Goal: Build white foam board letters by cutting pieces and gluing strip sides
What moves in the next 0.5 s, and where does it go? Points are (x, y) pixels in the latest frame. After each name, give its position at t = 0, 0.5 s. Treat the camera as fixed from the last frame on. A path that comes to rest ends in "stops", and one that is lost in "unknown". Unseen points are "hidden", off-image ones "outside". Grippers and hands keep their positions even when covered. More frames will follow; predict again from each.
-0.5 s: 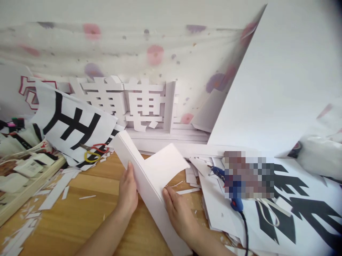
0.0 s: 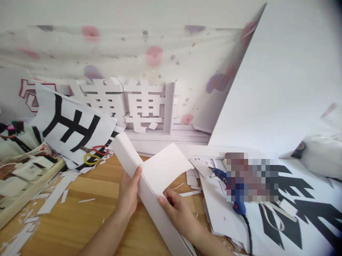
white foam board piece with curved edge: (166, 166) (174, 165)

